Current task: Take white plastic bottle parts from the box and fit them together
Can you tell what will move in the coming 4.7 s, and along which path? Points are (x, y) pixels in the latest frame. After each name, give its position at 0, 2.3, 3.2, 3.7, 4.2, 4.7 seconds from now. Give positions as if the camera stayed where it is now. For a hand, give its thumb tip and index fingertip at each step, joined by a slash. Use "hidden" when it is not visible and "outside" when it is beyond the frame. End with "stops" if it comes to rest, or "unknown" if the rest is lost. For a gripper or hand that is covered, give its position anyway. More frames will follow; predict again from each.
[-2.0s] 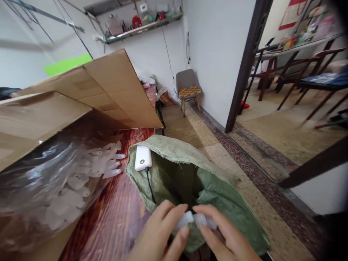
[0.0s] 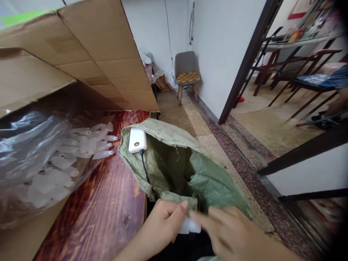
handful of translucent plastic caps: hidden (211, 230) (204, 238) (209, 240) (215, 227) (208, 232)
handful of white plastic bottles: hidden hidden (128, 157) (120, 156) (154, 183) (192, 201)
right hand: (217, 229)/(196, 219) (199, 207)/(190, 207) (195, 222)/(187, 224) (200, 224)/(191, 225) (212, 216)/(198, 216) (211, 238)/(203, 227)

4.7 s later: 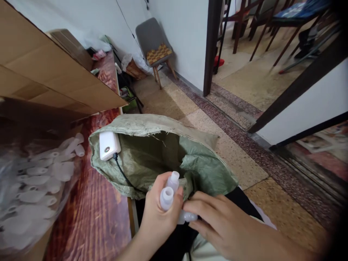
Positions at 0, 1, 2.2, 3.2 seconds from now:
handful of translucent plastic caps: (190, 216) hidden (197, 174) (175, 197)
handful of white plastic bottles: (169, 191) (177, 201) (134, 182) (159, 190)
white plastic bottle: (180, 216) (188, 225) (177, 159) hidden
left hand: (180, 187)/(176, 181) (182, 199)/(178, 183) (142, 177)/(134, 172) (163, 191)/(163, 191)
right hand: (194, 221)/(183, 214) (199, 242)/(192, 210) (184, 177)/(189, 167) (182, 200)/(169, 194)

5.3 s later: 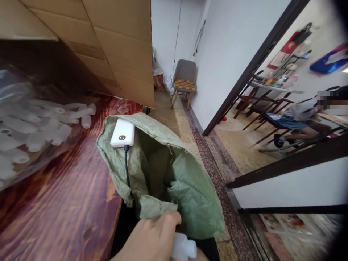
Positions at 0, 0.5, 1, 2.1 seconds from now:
handful of translucent plastic caps: hidden (194, 249) (191, 236) (187, 252)
handful of white plastic bottles: (182, 247) (179, 243) (179, 248) (177, 253)
left hand: (169, 250)/(175, 229) (179, 257)/(176, 238) outside/(175, 241) outside/(171, 249)

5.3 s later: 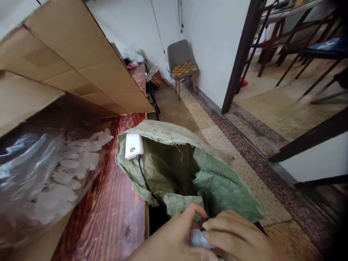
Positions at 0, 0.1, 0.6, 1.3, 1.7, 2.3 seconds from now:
handful of white plastic bottles: (196, 238) (196, 244) (194, 243) (194, 242) (196, 238) (198, 247)
left hand: (221, 258)/(208, 222) (199, 210)/(203, 227) (197, 216)/(198, 225) (191, 218)/(200, 220) (191, 223)/(200, 212) (191, 229)/(201, 222)

